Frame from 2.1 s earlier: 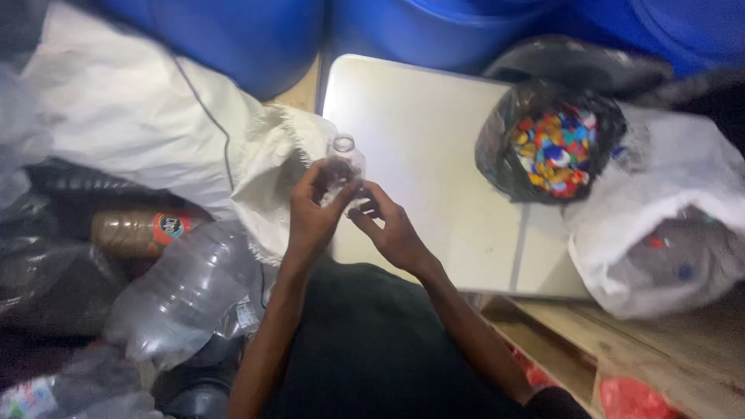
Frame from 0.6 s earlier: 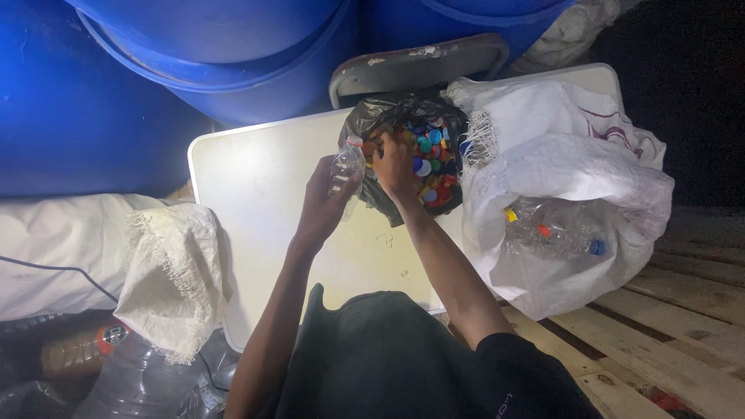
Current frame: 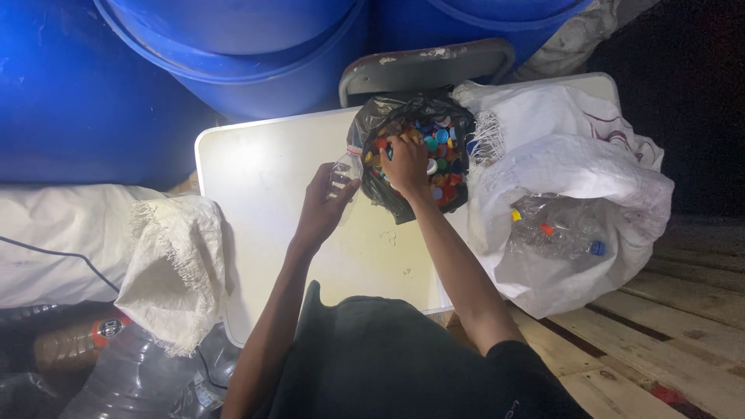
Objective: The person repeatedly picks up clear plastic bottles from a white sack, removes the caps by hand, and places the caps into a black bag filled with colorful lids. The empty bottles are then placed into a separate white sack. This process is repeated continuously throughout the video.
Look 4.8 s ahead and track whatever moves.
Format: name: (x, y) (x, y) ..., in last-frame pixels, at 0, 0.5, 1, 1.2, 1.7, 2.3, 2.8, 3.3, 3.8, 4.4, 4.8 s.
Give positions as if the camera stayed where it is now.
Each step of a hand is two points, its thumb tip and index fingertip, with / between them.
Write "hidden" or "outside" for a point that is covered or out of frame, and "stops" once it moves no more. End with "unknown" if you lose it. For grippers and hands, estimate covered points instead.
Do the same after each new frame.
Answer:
small clear plastic bottle: (343, 183) (345, 180) (350, 230) (347, 249) (343, 267) (350, 258) (361, 248) (357, 252) (356, 259) (371, 251) (370, 220)
red bottle cap: hidden (388, 144) (382, 207) (382, 229) (386, 255) (389, 248) (394, 232) (388, 244) (395, 245) (403, 246) (361, 166)
left hand: (357, 182)/(349, 170) (361, 182)/(349, 165) (369, 235)/(365, 211) (366, 248)/(363, 233) (372, 272)/(367, 263) (381, 258)/(386, 244) (383, 257)/(366, 226) (381, 271)/(365, 237) (388, 276)/(389, 249) (395, 271)/(388, 240) (370, 192)/(371, 186)
right hand: (383, 150)/(389, 142) (384, 145)/(388, 138) (395, 219)/(390, 199) (393, 237)/(390, 223) (396, 267)/(385, 239) (397, 254)/(391, 235) (398, 236)/(401, 228) (394, 234)/(401, 251) (392, 238)/(404, 240) (401, 225)/(400, 228) (392, 241)/(387, 210)

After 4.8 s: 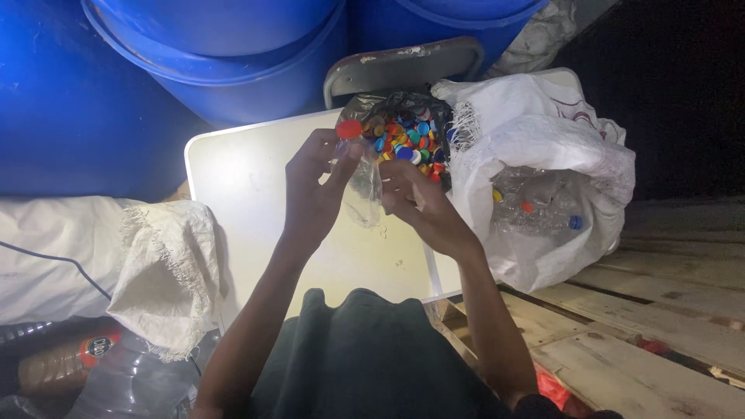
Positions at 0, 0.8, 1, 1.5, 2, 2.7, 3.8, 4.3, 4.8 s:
small clear plastic bottle: (361, 180) (480, 200) (502, 219) (492, 167) hidden hidden hidden hidden hidden
red bottle cap: (349, 129) (499, 167) (513, 185) hidden hidden hidden hidden hidden hidden
white woven sack with frayed rim: (166, 277) (166, 277) (166, 277) (166, 277) (166, 277) (166, 277) (190, 288) (183, 307) (186, 290)
white woven sack with purple print: (538, 180) (538, 180) (534, 159) (523, 152) (534, 166) stops
left hand: (359, 149)/(360, 147) (440, 184)/(440, 173) (475, 180)/(452, 153) (447, 171)/(440, 171) (428, 191)/(427, 172) (201, 331)/(185, 308) (212, 286)/(204, 289) (222, 297)/(216, 299) (193, 327)/(188, 320)
right hand: (383, 200)/(377, 176) (477, 231)/(483, 221) (496, 241)/(504, 237) (473, 191)/(485, 171) (490, 191)/(511, 167) (236, 290)/(228, 271) (185, 283)/(180, 276) (189, 314)/(187, 307) (160, 311)/(170, 297)

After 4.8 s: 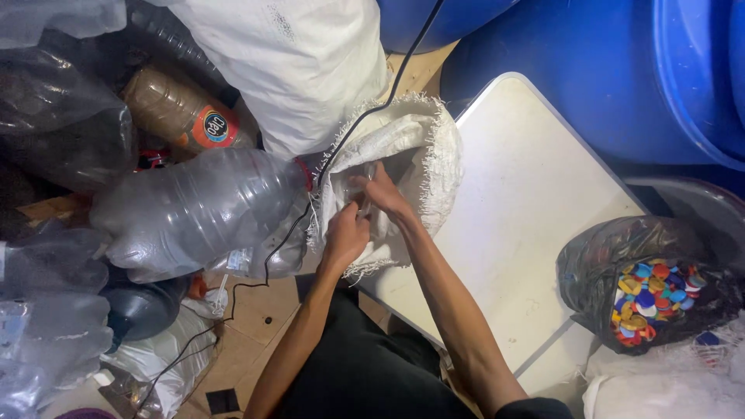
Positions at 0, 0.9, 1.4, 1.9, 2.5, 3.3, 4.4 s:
small clear plastic bottle: (360, 192) outside (692, 403) outside (744, 399) outside outside
red bottle cap: hidden hidden hidden hidden (730, 349) outside outside
white woven sack with frayed rim: (387, 183) (384, 163) stops
left hand: (366, 224)/(361, 206) outside/(666, 411) (712, 411)/(711, 386) outside outside outside outside
right hand: (355, 177)/(361, 165) outside/(638, 407) (682, 370)/(677, 355) (686, 302)/(703, 297) (738, 353)/(733, 344) outside outside

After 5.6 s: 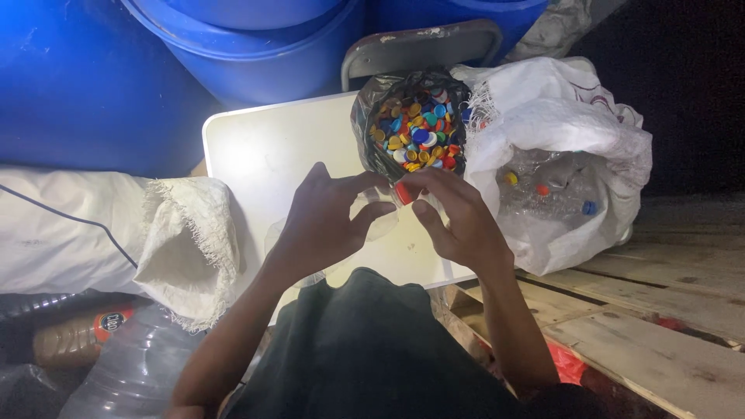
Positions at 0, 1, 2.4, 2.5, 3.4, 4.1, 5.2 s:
small clear plastic bottle: (359, 214) (365, 217) (560, 143) hidden hidden hidden hidden
white woven sack with frayed rim: (189, 251) (189, 251) (189, 251) (189, 251) (189, 251) (205, 269) (207, 260)
white woven sack with purple print: (554, 165) (554, 165) (567, 135) (564, 140) (535, 177) stops
left hand: (389, 208)/(384, 188) (398, 226)/(389, 205) (528, 136)/(526, 133) (524, 136)/(522, 134) (349, 242)/(348, 227) (251, 308)/(232, 302) (175, 273)/(162, 273)
right hand: (414, 198)/(406, 182) (405, 209)/(407, 210) (551, 136)/(555, 129) (556, 123)/(560, 113) (360, 233)/(361, 211) (195, 301)/(194, 288) (226, 253)/(219, 242)

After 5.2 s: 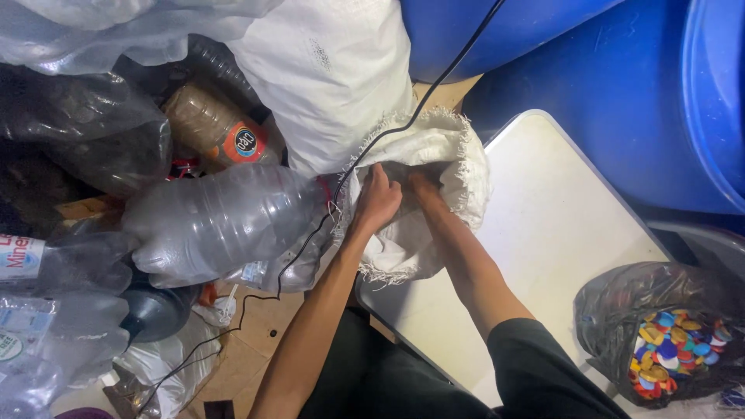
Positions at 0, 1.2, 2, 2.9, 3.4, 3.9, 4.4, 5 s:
small clear plastic bottle: hidden (453, 277) outside (660, 404) (660, 387) outside outside (693, 411)
white woven sack with frayed rim: (417, 196) (402, 179) stops
left hand: (393, 181)/(377, 158) (482, 310)/(480, 281) outside (643, 405)/(683, 403) (643, 392)/(679, 385) outside outside outside/(691, 396)
right hand: (391, 169)/(399, 154) (445, 324)/(446, 292) outside (674, 379)/(683, 372) (663, 403)/(672, 396) outside outside (669, 398)/(692, 398)

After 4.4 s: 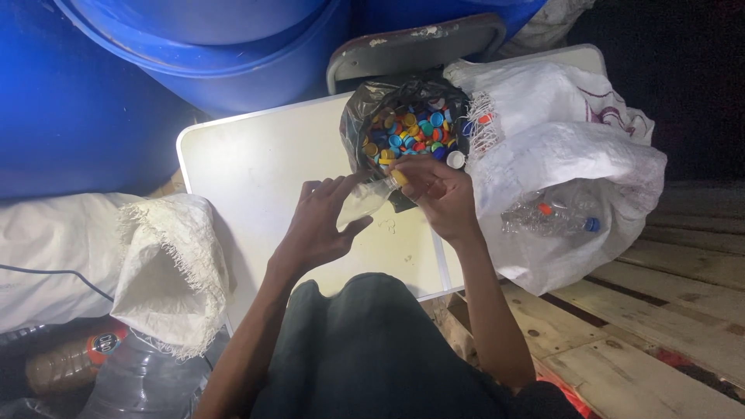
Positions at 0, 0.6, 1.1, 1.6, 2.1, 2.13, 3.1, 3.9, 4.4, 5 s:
small clear plastic bottle: (363, 201) (339, 180) (343, 179) (348, 177) (369, 143) (369, 140) (367, 137) (362, 118) (354, 120) (346, 133)
left hand: (366, 222)/(364, 174) (355, 198)/(339, 170) (356, 195)/(342, 172) (362, 193)/(346, 170) (377, 162)/(363, 132) (378, 159)/(364, 128) (376, 151)/(360, 127) (369, 132)/(361, 109) (363, 135)/(354, 112) (356, 147)/(346, 124)
right hand: (400, 188)/(398, 167) (419, 155)/(423, 137) (424, 169)/(426, 159) (421, 130)/(428, 106) (394, 153)/(393, 125) (398, 149)/(399, 121) (396, 162)/(401, 128) (407, 123)/(415, 91) (420, 150)/(423, 131) (428, 143)/(432, 129)

